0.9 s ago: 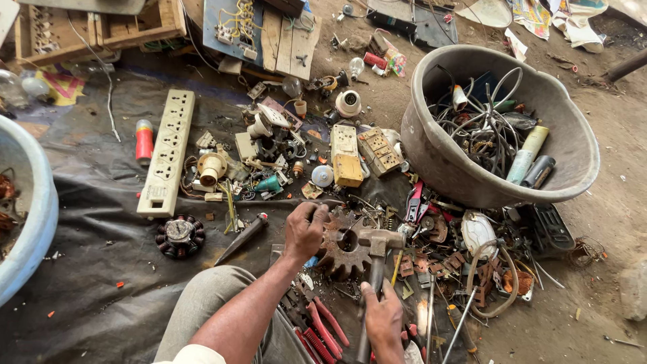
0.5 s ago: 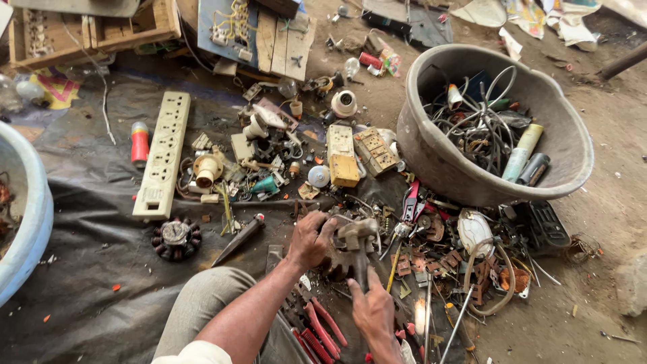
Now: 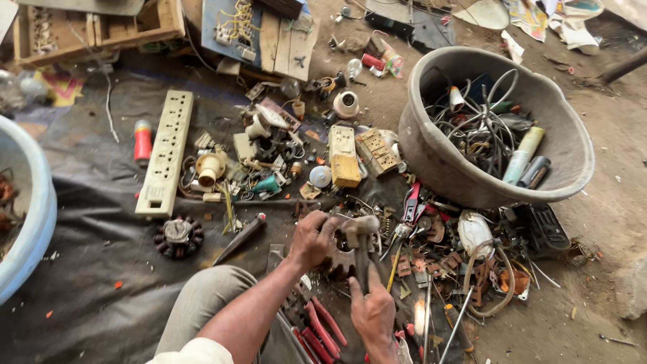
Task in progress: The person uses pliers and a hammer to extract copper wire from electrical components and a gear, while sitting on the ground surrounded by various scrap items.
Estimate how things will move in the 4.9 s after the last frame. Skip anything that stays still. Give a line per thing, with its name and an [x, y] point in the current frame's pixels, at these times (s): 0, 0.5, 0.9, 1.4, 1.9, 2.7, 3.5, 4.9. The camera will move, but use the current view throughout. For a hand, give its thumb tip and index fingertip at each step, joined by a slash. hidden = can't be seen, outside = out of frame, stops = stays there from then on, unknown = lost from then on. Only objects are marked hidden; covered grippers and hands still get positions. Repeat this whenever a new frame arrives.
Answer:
hammer: [361, 253] [374, 257] [369, 262] [357, 264] [359, 265] [372, 252] [367, 246] [373, 290]
thin wire piece with small component: [339, 217] [325, 229] [329, 230] [331, 234] [334, 195] [322, 224] [322, 219] [327, 201]
left hand: [333, 221]/[329, 229] [313, 206]/[319, 222] [319, 228]/[318, 229] [325, 240]/[327, 234] [324, 216]/[318, 208] [312, 224]/[315, 223] [317, 223]/[317, 218] [304, 214]/[309, 208]
right hand: [353, 281]/[370, 266] [363, 282]/[380, 269] [360, 285]/[374, 273] [350, 290]/[368, 277] [351, 287]/[364, 276] [361, 280]/[377, 263] [360, 277]/[375, 263] [373, 272]/[383, 267]

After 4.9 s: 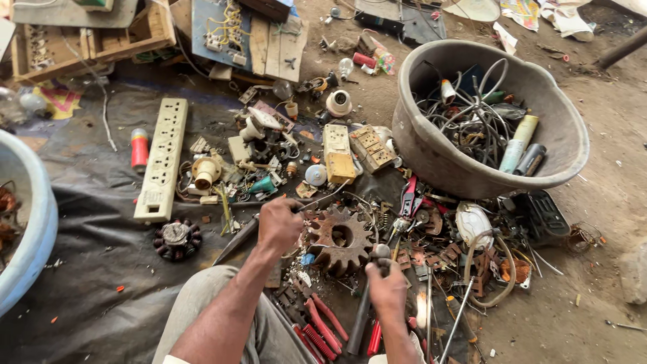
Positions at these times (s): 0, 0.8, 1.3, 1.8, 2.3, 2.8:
hammer: [370, 286] [397, 262] [369, 255] [356, 252] [353, 257] [368, 263]
thin wire piece with small component: [319, 199] [311, 195] [310, 196] [307, 194] [305, 198] [299, 204]
left hand: [298, 213]/[302, 207] [284, 210]/[292, 212] [281, 208]/[291, 215] [287, 213]/[294, 215] [282, 210]/[290, 215] [278, 207]/[286, 218]
right hand: [369, 268]/[379, 262] [379, 277]/[377, 273] [359, 271]/[361, 265] [351, 269]/[352, 272] [351, 274]/[353, 273] [363, 273]/[360, 286]

